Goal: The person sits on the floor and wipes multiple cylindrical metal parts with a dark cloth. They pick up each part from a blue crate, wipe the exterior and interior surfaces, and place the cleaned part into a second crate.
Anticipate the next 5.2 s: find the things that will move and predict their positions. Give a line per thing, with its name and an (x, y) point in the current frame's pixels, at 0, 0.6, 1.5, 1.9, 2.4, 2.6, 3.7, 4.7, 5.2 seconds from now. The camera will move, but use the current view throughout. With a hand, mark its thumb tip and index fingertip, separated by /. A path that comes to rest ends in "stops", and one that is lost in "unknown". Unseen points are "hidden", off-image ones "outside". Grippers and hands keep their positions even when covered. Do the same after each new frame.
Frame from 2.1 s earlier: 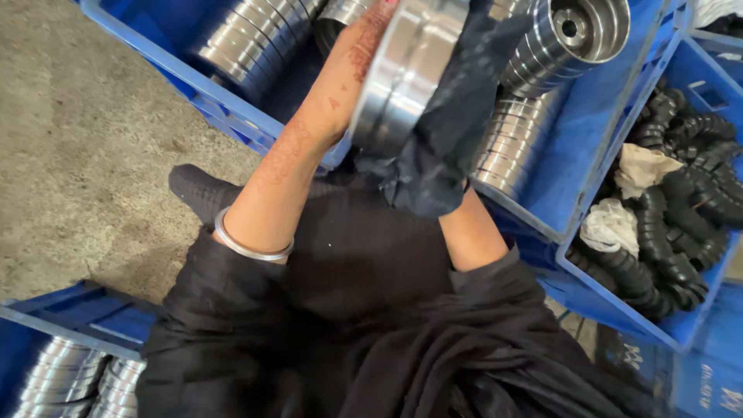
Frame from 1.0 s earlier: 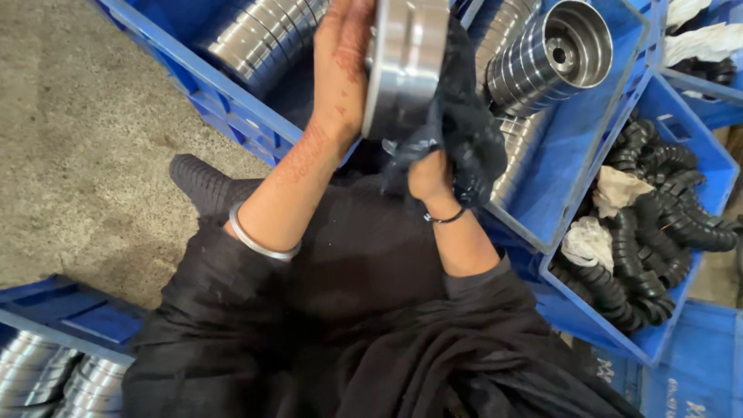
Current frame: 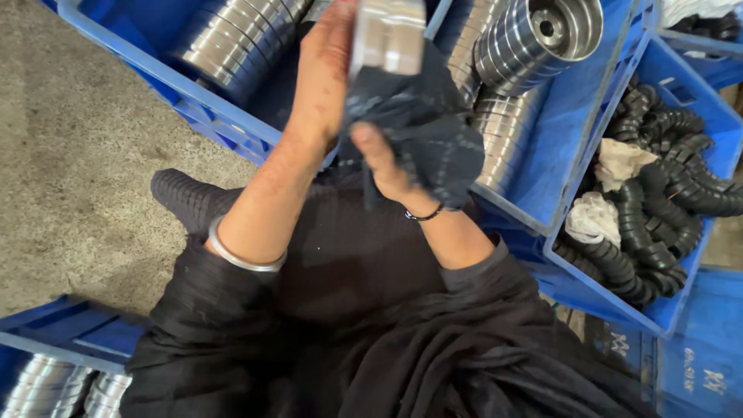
dark patterned cloth: (420, 128) (453, 138) (473, 136) (477, 140) (494, 152) (497, 144) hidden hidden (630, 106)
cylindrical steel drum: (389, 49) (406, 74) (456, 96) (461, 83) (493, 91) (485, 90) hidden hidden hidden
left hand: (348, 0)/(376, 3) (383, 18)/(424, 45) (461, 39)/(463, 23) (453, 22)/(472, 36) (473, 52)/(488, 34) (489, 54)/(497, 21) (514, 129)/(528, 102) outside/(399, 7) (309, 6)/(315, 13)
right hand: (365, 129)/(367, 99) (385, 144)/(393, 110) (458, 103)/(441, 79) (433, 126)/(428, 98) (451, 134)/(433, 118) (482, 131)/(462, 111) unknown

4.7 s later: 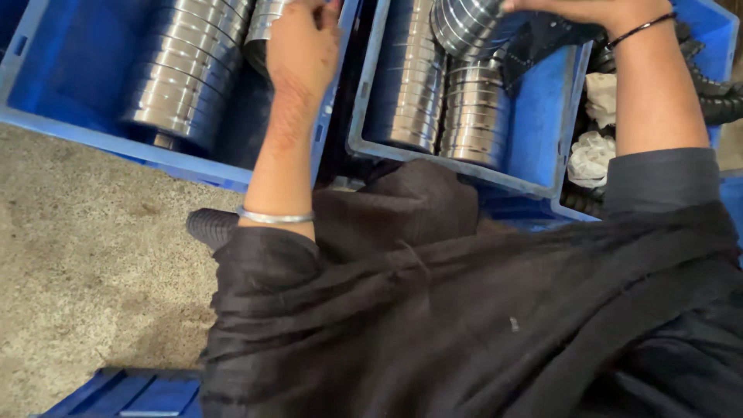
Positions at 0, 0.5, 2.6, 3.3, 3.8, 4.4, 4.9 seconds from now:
dark patterned cloth: hidden (606, 46) (451, 104) (424, 153) (437, 140) (453, 149) (439, 126)
cylindrical steel drum: (261, 49) (277, 48) (317, 97) (363, 147) (392, 128) (385, 133) (371, 95)
left hand: (334, 0)/(330, 9) (241, 27)/(250, 32) (280, 52)/(274, 73) (258, 114)/(302, 138) (391, 71)/(374, 96) (310, 59)/(306, 107) (417, 95)/(392, 106)

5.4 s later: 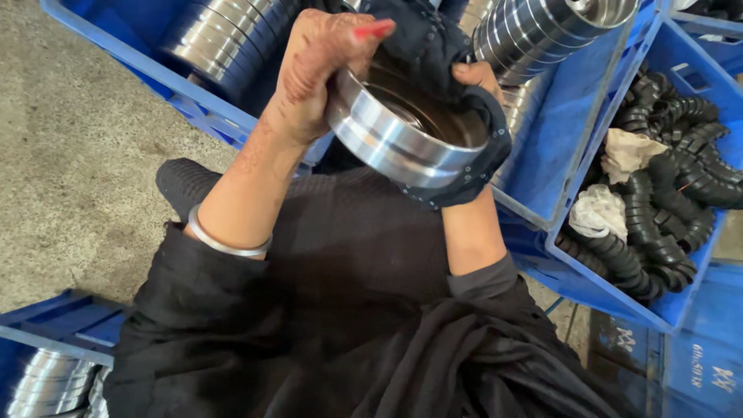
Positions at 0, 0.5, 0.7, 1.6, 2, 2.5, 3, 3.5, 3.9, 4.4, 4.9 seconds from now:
dark patterned cloth: (447, 75) (464, 83) (459, 168) (485, 120) (499, 99) (414, 160) (417, 123) (441, 70) (439, 63) (444, 199) (485, 71)
cylindrical steel drum: (409, 125) (428, 91) (476, 72) (416, 83) (374, 72) (343, 55) (382, 78) (375, 101) (374, 112) (420, 124) (409, 110)
left hand: (368, 35)/(349, 83) (320, 34)/(381, 23) (437, 126)/(432, 84) (376, 50)/(408, 54) (331, 52)/(381, 33) (311, 25)/(351, 32) (365, 35)/(400, 29) (368, 29)/(403, 29) (380, 26)/(415, 14) (433, 130)/(440, 44) (394, 43)/(423, 23)
right hand: (465, 72)/(430, 52) (464, 72)/(428, 48) (471, 78)/(435, 57) (497, 77)/(457, 53) (521, 86)/(545, 61) (401, 181)/(409, 138) (422, 145)/(431, 117) (377, 163)/(380, 97) (367, 166)/(428, 84) (365, 153)/(385, 87) (361, 161)/(366, 109)

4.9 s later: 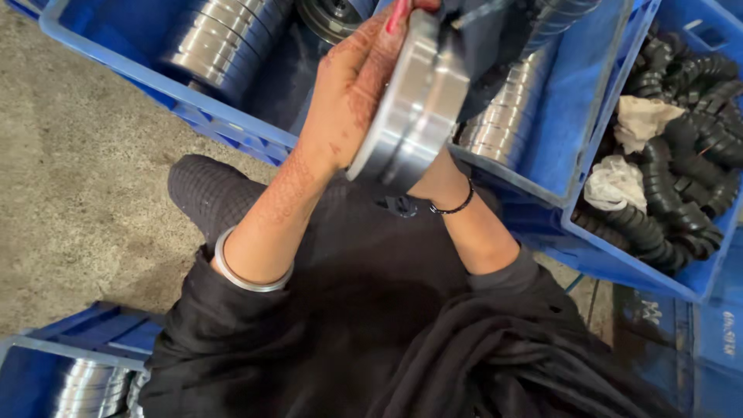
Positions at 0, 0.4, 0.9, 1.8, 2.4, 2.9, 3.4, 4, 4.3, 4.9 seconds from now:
dark patterned cloth: (488, 58) (427, 201) (413, 209) (403, 117) (506, 142) (471, 109) (426, 106) (427, 116) (415, 111) (411, 129)
cylindrical steel drum: (409, 104) (416, 111) (424, 109) (374, 73) (368, 74) (375, 69) (377, 81) (392, 77) (384, 70) (386, 79)
left hand: (388, 38)/(419, 12) (412, 78)/(422, 14) (415, 78)/(433, 20) (357, 50)/(393, 17) (356, 8)/(421, 1) (345, 14)/(402, 6) (357, 16)/(410, 12) (346, 23)/(389, 15) (340, 33)/(385, 13) (335, 25)/(394, 11)
right hand: (362, 159)/(364, 105) (380, 115)/(379, 57) (369, 149)/(372, 88) (370, 111)/(395, 66) (387, 165)/(404, 124) (386, 190)/(406, 153) (385, 162)/(397, 116) (384, 155)/(393, 103) (397, 141)/(413, 101) (393, 171)/(414, 120)

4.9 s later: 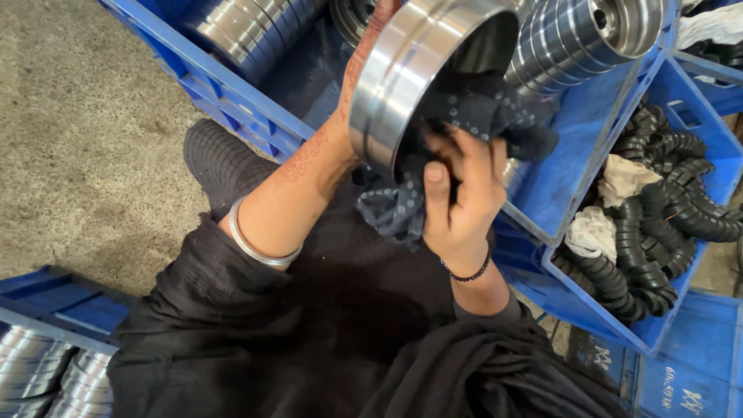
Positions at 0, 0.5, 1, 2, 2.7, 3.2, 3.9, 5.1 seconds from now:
dark patterned cloth: (453, 128) (435, 131) (408, 233) (404, 231) (409, 220) (495, 215) (487, 191) (491, 141)
cylindrical steel drum: (427, 79) (415, 75) (452, 143) (419, 131) (453, 114) (483, 138) (462, 124) (457, 112)
cylindrical steel drum: (352, 16) (352, 16) (352, 16) (352, 16) (352, 16) hidden hidden outside
left hand: (392, 17)/(447, 17) (399, 11)/(458, 26) (497, 104)/(508, 124) (443, 27)/(425, 59) unknown
right hand: (430, 164)/(454, 121) (427, 147)/(444, 111) (489, 142)/(467, 113) (451, 138)/(443, 125) (481, 143)/(503, 119) (475, 135)/(488, 129) (434, 130)/(469, 132) (472, 142)/(475, 155)

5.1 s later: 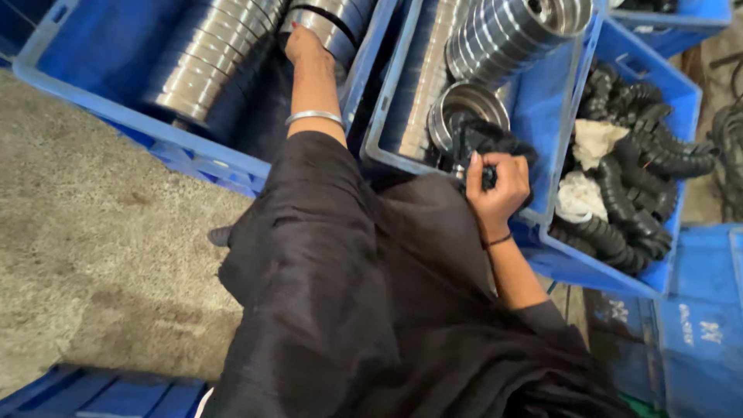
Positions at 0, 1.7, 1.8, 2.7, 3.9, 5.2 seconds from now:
dark patterned cloth: (493, 149) (471, 161) (482, 143) (462, 196) (498, 223) (435, 199)
cylindrical steel drum: (323, 29) hidden (352, 85) (455, 139) (458, 153) (437, 153)
right hand: (475, 154)/(481, 165) (489, 131)/(488, 146) (539, 105)/(525, 114) (485, 89)/(463, 80) (571, 121)/(551, 76) (406, 212)/(398, 163)

